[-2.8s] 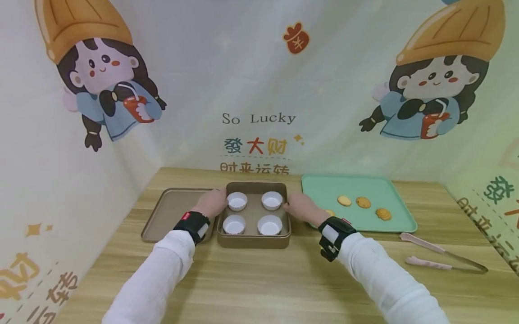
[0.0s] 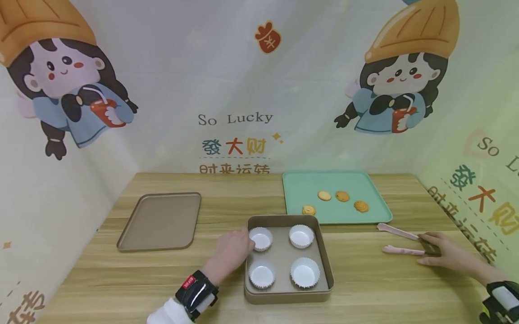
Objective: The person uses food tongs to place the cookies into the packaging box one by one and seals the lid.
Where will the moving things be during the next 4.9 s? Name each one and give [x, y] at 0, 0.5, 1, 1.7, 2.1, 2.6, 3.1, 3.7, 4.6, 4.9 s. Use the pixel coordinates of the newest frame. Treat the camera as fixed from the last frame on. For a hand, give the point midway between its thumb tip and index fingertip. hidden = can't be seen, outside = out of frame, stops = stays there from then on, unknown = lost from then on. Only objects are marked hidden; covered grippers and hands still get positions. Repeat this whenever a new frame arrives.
pink-tipped food tongs: [416, 246] [416, 245] [378, 215] [340, 209] [339, 210] [337, 210] [336, 210] [332, 206] [311, 215] [292, 226]
small yellow swirl cookie: [309, 211] [309, 211] [309, 211] [309, 211] [309, 211] [309, 211] [309, 211] [307, 209] [277, 217] [263, 233]
right hand: [401, 242] [399, 243] [364, 215] [328, 208] [328, 210] [330, 212] [327, 211] [325, 208] [308, 215] [292, 226]

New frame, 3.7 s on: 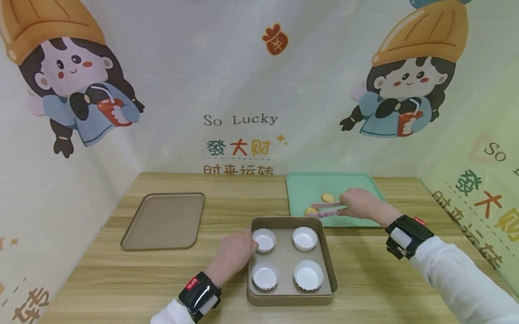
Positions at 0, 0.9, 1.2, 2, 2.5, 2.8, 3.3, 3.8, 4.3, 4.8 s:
pink-tipped food tongs: [338, 209] [318, 217] [299, 227] [302, 228] [353, 189] [355, 196] [352, 198] [351, 199] [352, 198] [352, 191]
small yellow swirl cookie: [311, 212] [281, 218] [267, 234] [264, 241] stops
right hand: [330, 210] [313, 217] [297, 228] [299, 228] [344, 197] [345, 201] [342, 201] [338, 202] [340, 203] [343, 198]

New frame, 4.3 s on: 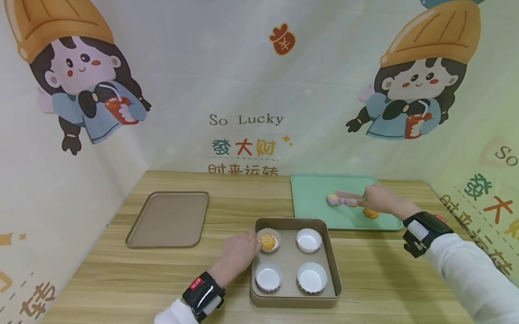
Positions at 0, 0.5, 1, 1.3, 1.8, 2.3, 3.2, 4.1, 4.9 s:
pink-tipped food tongs: [358, 200] [358, 193] [353, 215] [345, 233] [338, 236] [359, 202] [372, 204] [372, 198] [326, 254]
pale round cookie: [332, 197] [329, 191] [317, 214] [311, 234] [307, 238] [306, 242] stops
brown chocolate chip cookie: [352, 202] [352, 202] [352, 202] [352, 202] [352, 202] [352, 202] [352, 202] [347, 191] [286, 247]
right hand: [345, 205] [349, 200] [344, 217] [338, 233] [330, 235] [347, 208] [362, 206] [363, 205] [319, 250]

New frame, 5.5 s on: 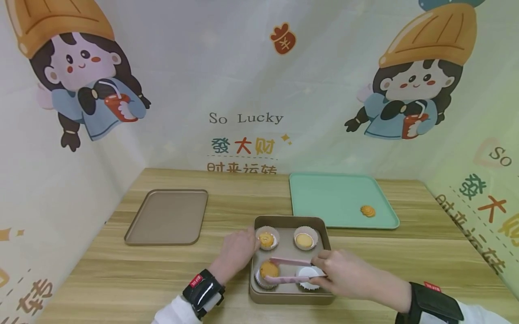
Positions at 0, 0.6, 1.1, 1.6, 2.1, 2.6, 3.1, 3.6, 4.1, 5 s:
pink-tipped food tongs: [309, 272] [321, 247] [358, 228] [385, 215] [386, 215] [384, 209] [363, 218] [352, 259] [346, 274] [357, 223]
golden ridged cookie: [368, 211] [368, 211] [368, 211] [368, 211] [368, 212] [365, 201] [329, 203] [312, 253] [312, 271] [310, 277]
right hand: [305, 270] [311, 244] unknown

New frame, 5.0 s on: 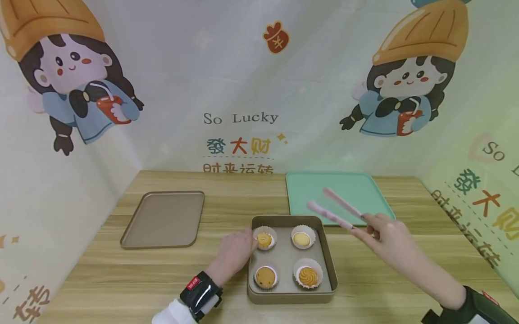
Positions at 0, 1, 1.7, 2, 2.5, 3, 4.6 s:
square metal tin lid: [165, 219] [165, 219] [165, 219] [165, 219] [165, 219] [165, 219] [175, 210]
pink-tipped food tongs: [354, 221] [421, 227] [416, 230] stops
left hand: [246, 235] [246, 235] [246, 235] [246, 235] [246, 236] [232, 226] [139, 222]
right hand: [341, 223] [399, 225] [397, 236] unknown

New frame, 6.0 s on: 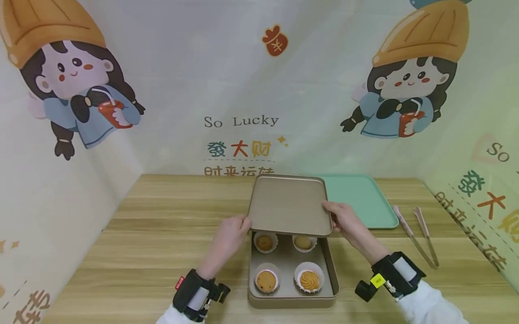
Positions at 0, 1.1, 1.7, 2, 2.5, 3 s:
square metal tin lid: [289, 205] [288, 198] [290, 212] [290, 228] [292, 250] hidden
left hand: [241, 218] [243, 184] [249, 197] [247, 209] [249, 227] unknown
right hand: [311, 204] [311, 187] [307, 195] [307, 209] [306, 227] unknown

